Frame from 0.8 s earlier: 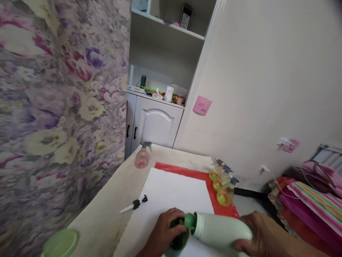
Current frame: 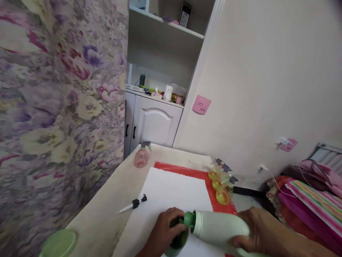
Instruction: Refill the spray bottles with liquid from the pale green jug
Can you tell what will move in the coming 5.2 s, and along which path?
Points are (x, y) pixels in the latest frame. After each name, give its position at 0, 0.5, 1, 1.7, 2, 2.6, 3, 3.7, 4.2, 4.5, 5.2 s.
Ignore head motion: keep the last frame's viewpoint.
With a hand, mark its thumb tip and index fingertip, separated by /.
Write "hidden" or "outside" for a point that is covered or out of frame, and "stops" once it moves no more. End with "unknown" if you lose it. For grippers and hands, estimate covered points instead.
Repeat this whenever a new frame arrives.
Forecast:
pale green jug: (235, 234) (237, 235) (237, 235) (239, 235) (238, 235) (239, 235) (240, 235) (241, 236) stops

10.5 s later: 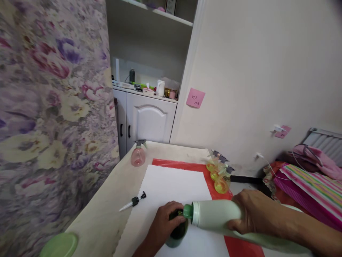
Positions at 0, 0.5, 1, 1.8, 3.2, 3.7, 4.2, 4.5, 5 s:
pale green jug: (240, 223) (242, 223) (244, 228) (254, 231) (186, 176) stops
dark green bottle: (177, 228) (177, 227) (177, 228) (177, 229) (177, 218) (178, 223) (176, 226) stops
black pump head with white tube: (135, 201) (135, 201) (135, 201) (135, 201) (135, 201) (135, 201) (139, 198) (143, 194) (164, 185)
left hand: (185, 218)/(188, 213) (184, 218)/(188, 212) (183, 218)/(187, 212) (181, 215)/(184, 207) (178, 224)/(183, 210) (176, 216)/(181, 206) (132, 207)/(137, 200) (138, 200)/(142, 195) (165, 186)/(162, 178)
right hand: (233, 225)/(239, 220) (233, 225)/(239, 219) (232, 226)/(241, 223) (275, 213)/(288, 251) (198, 211)/(198, 206) unknown

